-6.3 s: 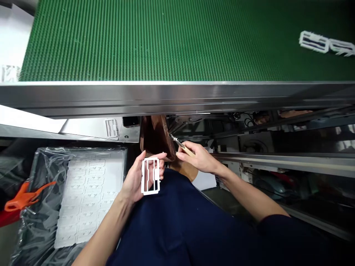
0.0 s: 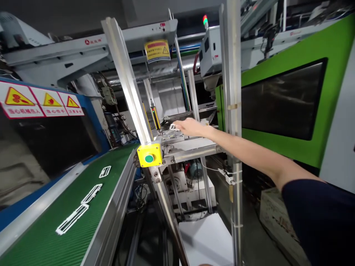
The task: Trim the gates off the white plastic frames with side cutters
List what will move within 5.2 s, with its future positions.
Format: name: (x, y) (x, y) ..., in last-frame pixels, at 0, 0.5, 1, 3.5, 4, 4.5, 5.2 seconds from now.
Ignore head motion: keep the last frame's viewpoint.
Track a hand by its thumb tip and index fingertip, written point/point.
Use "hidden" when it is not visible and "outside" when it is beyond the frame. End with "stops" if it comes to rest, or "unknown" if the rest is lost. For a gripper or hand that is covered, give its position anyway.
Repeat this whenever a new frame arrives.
white plastic frame: (174, 127) (171, 137) hidden hidden hidden hidden hidden
white plastic frame: (72, 219) (72, 219) (72, 219) (72, 219) (72, 219) (64, 230) hidden
right hand: (179, 127)/(175, 125) (175, 137)/(175, 138) unknown

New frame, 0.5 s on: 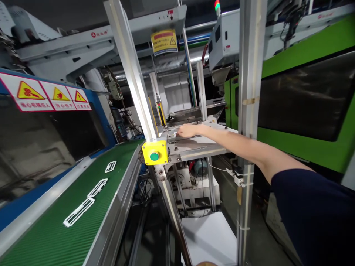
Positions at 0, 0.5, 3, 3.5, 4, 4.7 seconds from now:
white plastic frame: (79, 212) (79, 212) (79, 212) (79, 212) (72, 222) hidden

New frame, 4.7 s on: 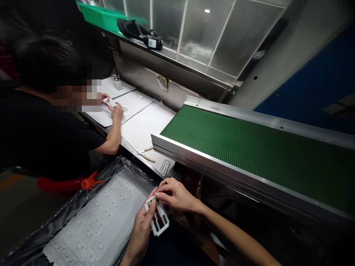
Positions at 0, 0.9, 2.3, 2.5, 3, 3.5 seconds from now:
side cutters with tan handles: (146, 154) (158, 174) (200, 201) (201, 201) (204, 204) (211, 206)
white plastic frame: (158, 216) (136, 201) (187, 197) (188, 196) (191, 197) (199, 196)
left hand: (155, 199)/(155, 189) (124, 191)/(134, 183) (196, 211)/(191, 197) (196, 207)/(193, 195) (203, 211)/(196, 192) (210, 210)/(202, 193)
right hand: (156, 196)/(154, 195) (158, 178)/(149, 182) (202, 209)/(203, 205) (203, 209)/(204, 205) (208, 211)/(209, 205) (216, 213)/(217, 208)

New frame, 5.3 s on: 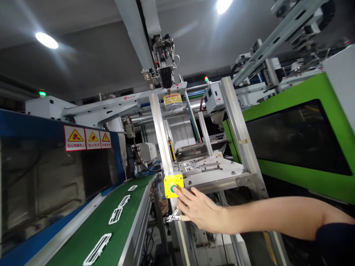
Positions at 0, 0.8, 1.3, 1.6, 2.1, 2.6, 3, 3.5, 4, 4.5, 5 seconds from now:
side cutters with tan handles: (177, 216) (174, 243) hidden hidden hidden hidden hidden hidden hidden outside hidden
right hand: (189, 214)/(178, 201) (191, 249)/(179, 234) unknown

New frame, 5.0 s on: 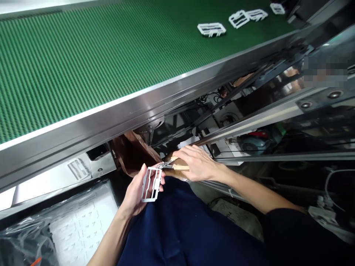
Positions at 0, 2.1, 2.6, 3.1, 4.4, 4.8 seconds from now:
side cutters with tan handles: (172, 165) outside (186, 13) outside (184, 128) (186, 134)
white plastic frame: (151, 185) (132, 178) hidden hidden (148, 189) (144, 186)
white plastic frame: (211, 30) (203, 22) (210, 26) (231, 42) (160, 153) (160, 154)
left hand: (147, 166)/(163, 166) (146, 174)/(144, 174) unknown
right hand: (179, 169)/(174, 159) (203, 21)/(209, 4) (195, 16)/(201, 19) outside/(201, 13) (172, 143)/(177, 137) (173, 147)/(177, 142)

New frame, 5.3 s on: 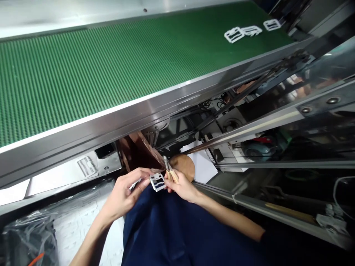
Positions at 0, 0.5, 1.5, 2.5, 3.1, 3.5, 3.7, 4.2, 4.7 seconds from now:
side cutters with tan handles: (170, 171) (177, 182) (177, 182) (174, 184) (185, 165) (181, 164) (180, 163) (180, 165) (181, 157)
white plastic frame: (148, 185) (146, 189) (152, 184) hidden (156, 179) (154, 183) (155, 184) (155, 185) (152, 180)
white plastic frame: (158, 182) (163, 196) (163, 193) (164, 196) (167, 187) (157, 178) (159, 179) (159, 180) (156, 171)
left hand: (149, 182)/(154, 182) (158, 189)/(161, 195) (162, 184)/(161, 189) (163, 184)/(159, 191) (167, 179)/(169, 173) (157, 161)/(167, 161) (158, 162)/(169, 162) (157, 164)/(168, 164) (150, 157)/(159, 153)
right hand: (164, 181)/(167, 179) (185, 184)/(180, 177) (188, 183)/(183, 175) (190, 179)/(184, 177) (189, 168)/(190, 168) (186, 169)/(185, 163) (184, 169)/(183, 161) (185, 168)/(183, 163) (178, 164)/(180, 165)

